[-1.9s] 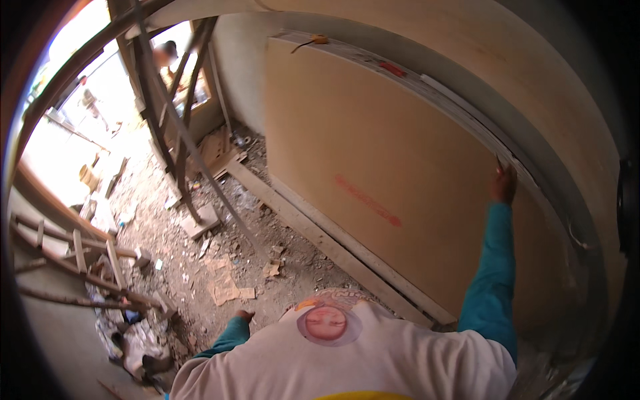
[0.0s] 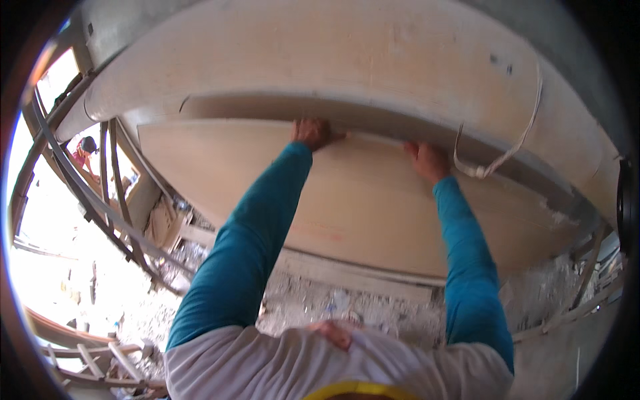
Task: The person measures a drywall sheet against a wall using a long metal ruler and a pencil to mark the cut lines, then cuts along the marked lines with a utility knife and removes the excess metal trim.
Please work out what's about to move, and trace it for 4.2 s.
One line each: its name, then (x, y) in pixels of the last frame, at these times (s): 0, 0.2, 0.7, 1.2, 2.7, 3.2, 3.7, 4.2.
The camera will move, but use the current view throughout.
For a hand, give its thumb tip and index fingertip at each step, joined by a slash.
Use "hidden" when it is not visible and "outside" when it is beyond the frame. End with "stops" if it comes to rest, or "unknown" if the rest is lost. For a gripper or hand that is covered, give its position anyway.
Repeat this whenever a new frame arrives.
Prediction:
large tan drywall sheet: (355, 200) (356, 206) (371, 213) (358, 208) (414, 205) (423, 205) (393, 213) (377, 210)
utility knife: (406, 146) (404, 147) hidden hidden (465, 312) (546, 252) (562, 230) (562, 229)
left hand: (348, 137)/(328, 128) (348, 136)/(328, 130) (340, 176)/(346, 133) (338, 181)/(349, 146) (329, 166)/(344, 124) (339, 166)/(330, 120) (346, 162)/(334, 118) (333, 163)/(323, 118)
right hand: (406, 150)/(415, 150) (402, 148)/(409, 149) (398, 136)/(409, 138) (408, 140)/(414, 138) (463, 309)/(461, 308) (544, 252)/(542, 251) (560, 227)/(559, 227) (559, 228)/(560, 228)

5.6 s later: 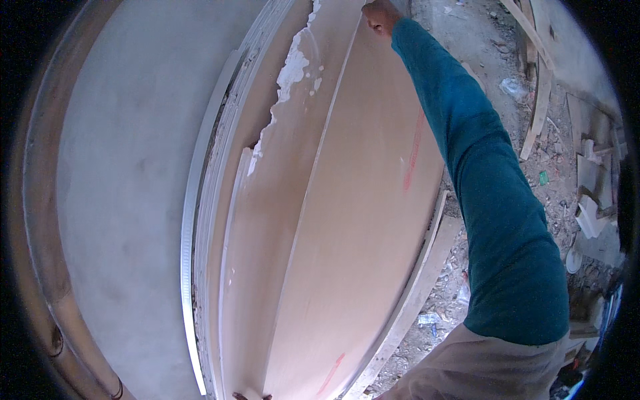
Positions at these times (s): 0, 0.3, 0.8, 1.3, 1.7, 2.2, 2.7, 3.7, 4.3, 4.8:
large tan drywall sheet: (325, 275) (326, 276) (321, 289) (310, 332) (306, 359) (298, 374) (295, 390) (311, 387) outside (292, 399)
utility knife: (366, 7) (360, 23) (338, 92) (304, 220) (284, 293) (283, 306) (282, 347) outside outside outside
left hand: (269, 396)/(236, 394) (269, 396)/(236, 393) (270, 392)/(235, 389) (270, 389)/(236, 387) (269, 384)/(235, 385) (268, 385)/(234, 385) (269, 389)/(236, 386) (264, 380)/(233, 379) outside outside
right hand: (361, 23)/(366, 23) (366, 39)/(365, 36) (341, 106)/(346, 107) (307, 232)/(311, 230) (280, 295)/(293, 299) (291, 309)/(294, 312) (281, 344)/(282, 348) outside outside outside

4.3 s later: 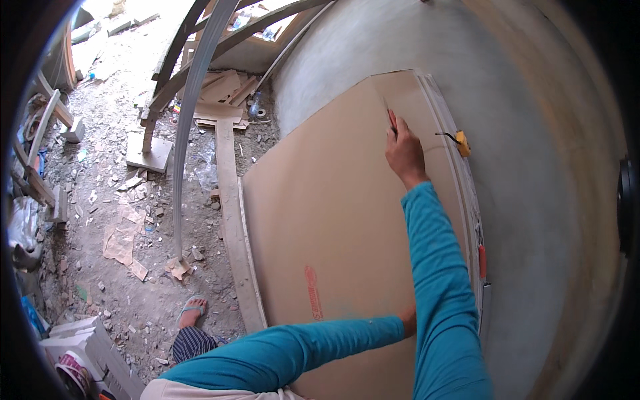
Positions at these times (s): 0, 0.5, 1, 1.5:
utility knife: (392, 120) (376, 87) (374, 84) (381, 98)
left hand: (437, 323)/(443, 305) (437, 333)/(447, 311) (434, 341)/(447, 316) (432, 341)/(449, 315)
right hand: (391, 132)/(396, 122) (374, 93)/(380, 92) (374, 94)/(378, 95) (379, 107)/(385, 109)

